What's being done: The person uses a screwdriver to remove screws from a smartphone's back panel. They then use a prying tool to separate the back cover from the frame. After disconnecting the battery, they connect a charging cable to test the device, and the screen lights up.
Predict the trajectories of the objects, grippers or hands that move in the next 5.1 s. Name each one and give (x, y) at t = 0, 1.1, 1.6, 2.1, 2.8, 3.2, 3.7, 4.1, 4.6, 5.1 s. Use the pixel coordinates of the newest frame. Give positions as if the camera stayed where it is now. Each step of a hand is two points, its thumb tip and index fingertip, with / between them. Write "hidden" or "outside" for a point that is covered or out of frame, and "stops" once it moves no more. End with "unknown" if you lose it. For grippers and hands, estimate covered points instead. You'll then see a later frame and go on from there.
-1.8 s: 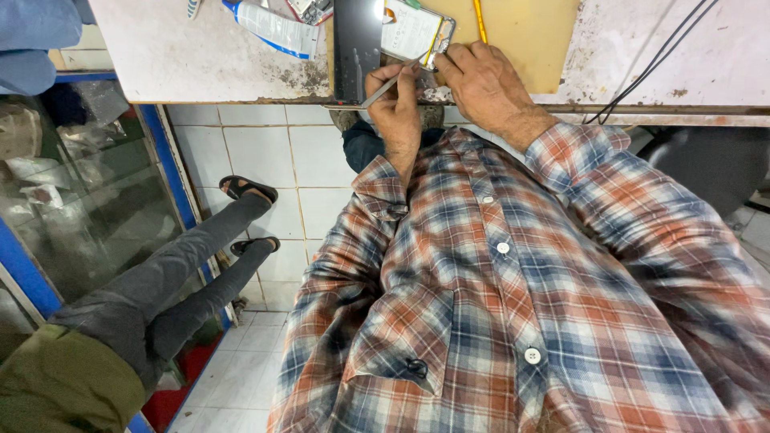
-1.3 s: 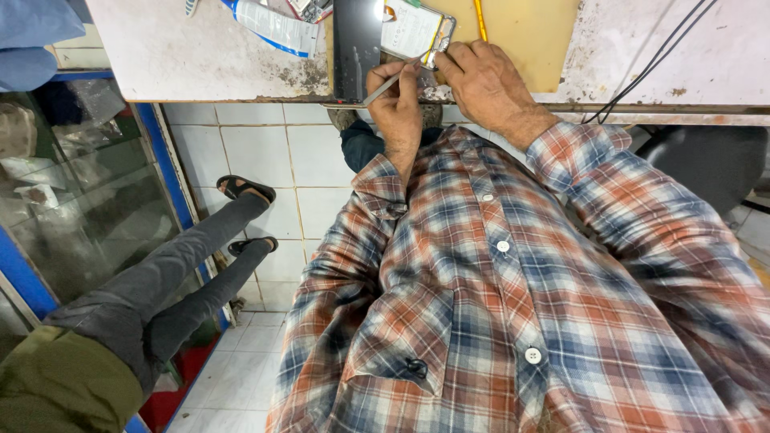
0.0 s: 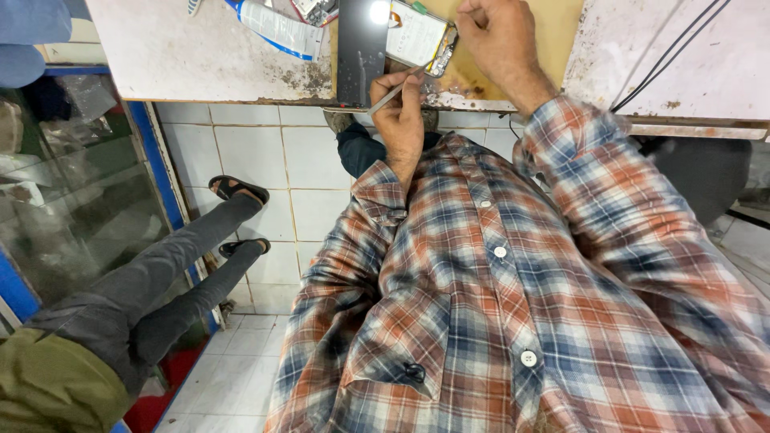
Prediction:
right hand: (462, 15)/(466, 10) (451, 31)/(457, 23) (447, 32)/(457, 33) (444, 43)/(454, 45) (445, 45)/(453, 45) (445, 44)/(451, 45) (444, 41)/(452, 46) (440, 49)/(450, 48) stops

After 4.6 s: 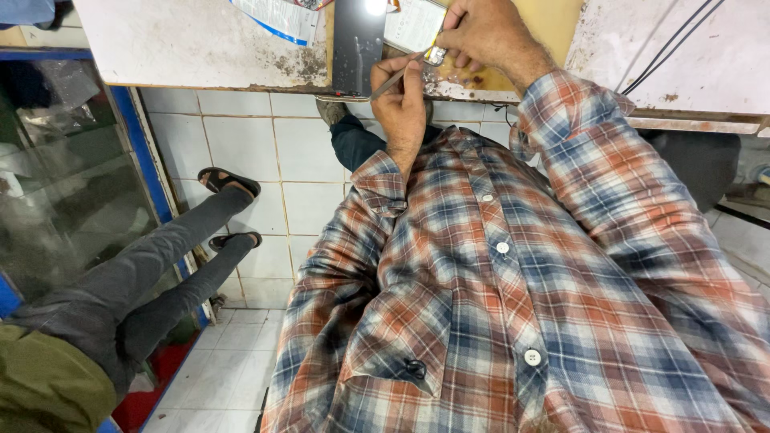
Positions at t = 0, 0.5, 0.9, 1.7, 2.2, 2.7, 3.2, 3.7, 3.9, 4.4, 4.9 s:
metal tweezers: (398, 76) (399, 76) (402, 73) (449, 30) (532, 17) outside outside stops
small black plastic phone cover piece: hidden hidden hidden outside outside outside (470, 4) (481, 17) (496, 9) (496, 9) (487, 12)
left hand: (414, 64)/(409, 65) (410, 66)/(405, 65) (413, 63)/(408, 63) (441, 72)/(442, 82) (507, 76)/(506, 47) (502, 59)/(501, 30) (470, 39)/(452, 27) (470, 48)/(457, 26) (469, 60)/(465, 23) (483, 74)/(472, 22) (475, 58)/(464, 33)
right hand: (440, 36)/(451, 33) (440, 38)/(452, 33) (439, 38)/(452, 35) (512, 20)/(510, 10) outside outside outside (489, 4)/outside outside outside (498, 1)/outside

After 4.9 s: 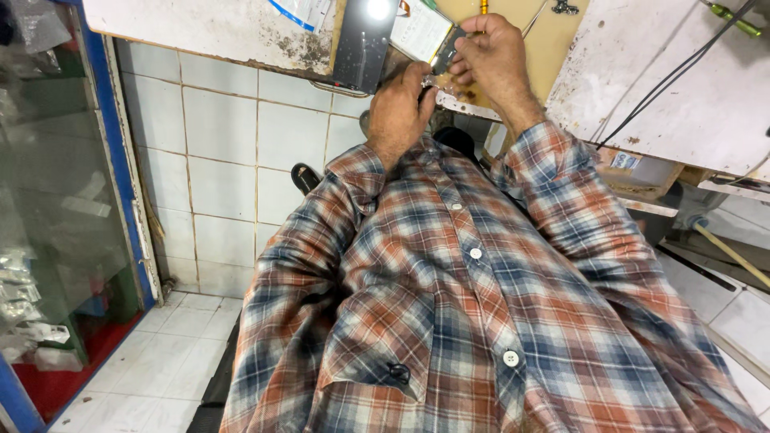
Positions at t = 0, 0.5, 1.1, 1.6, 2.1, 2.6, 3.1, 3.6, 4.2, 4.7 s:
left hand: (433, 91)/(425, 67) (433, 80)/(424, 63) (431, 86)/(440, 52) stops

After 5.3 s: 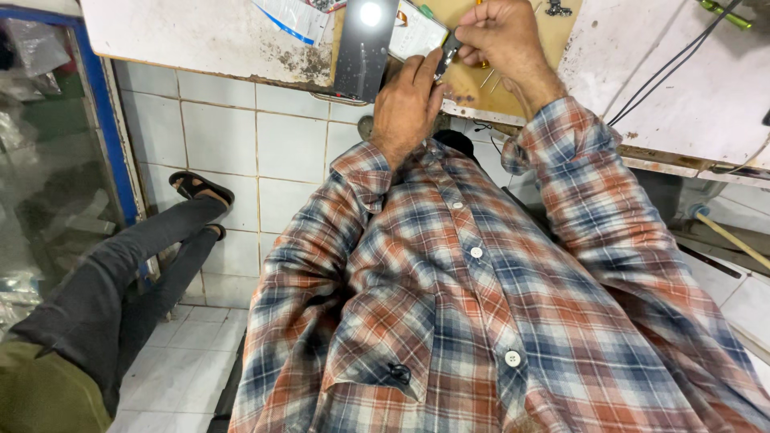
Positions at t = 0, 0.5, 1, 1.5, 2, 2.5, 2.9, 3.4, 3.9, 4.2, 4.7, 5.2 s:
small black plastic phone cover piece: (449, 52) (455, 36) (447, 32) (443, 33) (443, 32) (443, 33) (446, 51) (443, 56) (463, 35) (461, 42) (448, 56) (448, 56)
left hand: (446, 87)/(435, 49) (435, 53)/(435, 38) (427, 46)/(432, 36) (421, 44)/(429, 35) (418, 42)/(426, 35) (416, 44)/(423, 36) (434, 74)/(430, 53) (426, 102)/(425, 77) (445, 112)/(441, 74) (441, 117)/(440, 75) stops
right hand: (459, 28)/(460, 26) (472, 14)/(462, 17) (470, 13)/(460, 12) (467, 24)/(460, 13) (458, 26)/(457, 13) (465, 13)/(455, 14) (462, 32)/(457, 23) (458, 35)/(454, 29) (486, 18)/(484, 13) (481, 27)/(478, 19) (465, 39)/(462, 31) (461, 43)/(462, 33)

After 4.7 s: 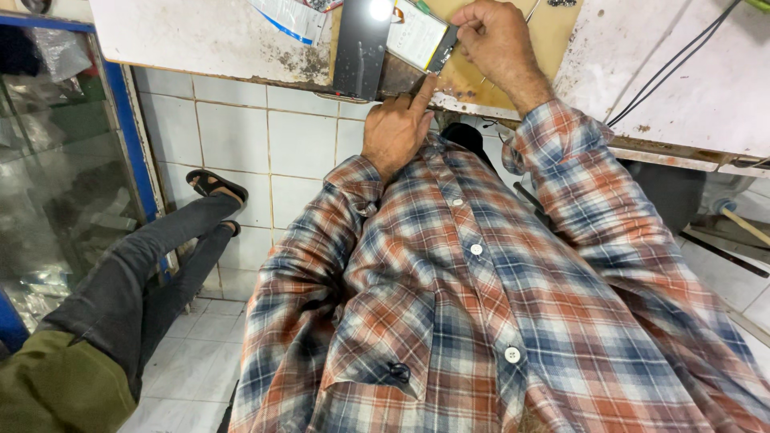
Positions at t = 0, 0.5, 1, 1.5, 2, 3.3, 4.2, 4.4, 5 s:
yellow precision screwdriver: (476, 57) (476, 57) (476, 57) (476, 57) (476, 57) (467, 29) (461, 35) (460, 37) (449, 33)
left hand: (432, 119)/(430, 74) (434, 114)/(430, 70) (438, 110)/(432, 65) (446, 105)/(440, 56) (435, 110)/(428, 62) (438, 92)/(426, 49) stops
right hand: (461, 31)/(458, 23) (457, 35)/(457, 26) (454, 35)/(459, 28) (459, 31)/(462, 31) (490, 3)/(496, 3) (465, 40)/outside (458, 41)/outside (456, 43)/(456, 4) (445, 46)/(438, 7)

